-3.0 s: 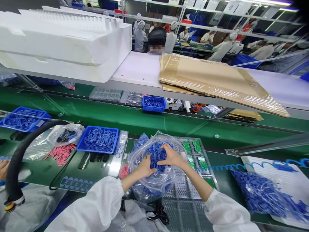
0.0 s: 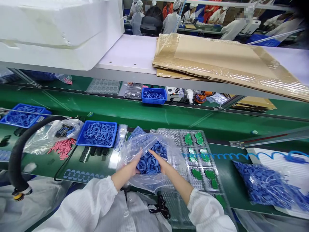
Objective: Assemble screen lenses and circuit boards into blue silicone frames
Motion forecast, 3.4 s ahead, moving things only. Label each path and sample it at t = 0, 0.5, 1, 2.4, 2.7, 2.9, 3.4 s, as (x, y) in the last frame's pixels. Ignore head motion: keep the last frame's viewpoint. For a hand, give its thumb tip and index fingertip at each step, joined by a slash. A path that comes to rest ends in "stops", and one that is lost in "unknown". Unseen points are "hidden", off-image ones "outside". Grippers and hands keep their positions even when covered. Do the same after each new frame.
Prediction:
handful of blue silicone frames: (148, 163) (151, 164) (159, 151) (164, 154) (168, 149) (170, 141) (131, 112)
left hand: (143, 150)/(145, 152) (145, 148)/(148, 150) (150, 138)/(149, 139) (157, 140)/(151, 141) unknown
right hand: (147, 151)/(144, 155) (149, 148)/(145, 153) (157, 136)/(155, 138) (164, 143)/(165, 139) (168, 133)/(170, 129) (168, 123)/(170, 120) (128, 93)/(131, 94)

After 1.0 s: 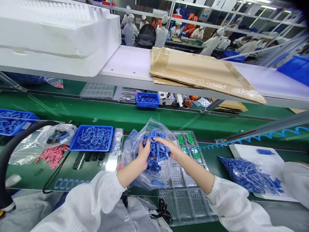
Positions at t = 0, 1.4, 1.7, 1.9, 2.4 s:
handful of blue silicone frames: (157, 150) (162, 152) (166, 146) (168, 138) (133, 113)
left hand: (149, 138)/(147, 140) (155, 139)/(149, 141) unknown
right hand: (155, 136)/(152, 138) (162, 141)/(162, 138) (166, 131)/(167, 129) (165, 122)/(167, 120) (131, 97)/(132, 98)

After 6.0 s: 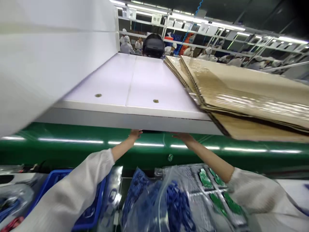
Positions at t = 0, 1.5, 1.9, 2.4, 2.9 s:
clear plastic bag of blue silicone frames: (167, 206) (163, 219) (164, 216) (167, 226) (169, 218)
left hand: (137, 129)/(138, 130) outside/(139, 213) outside outside outside
right hand: (172, 135)/(171, 134) outside/(153, 231) outside outside outside

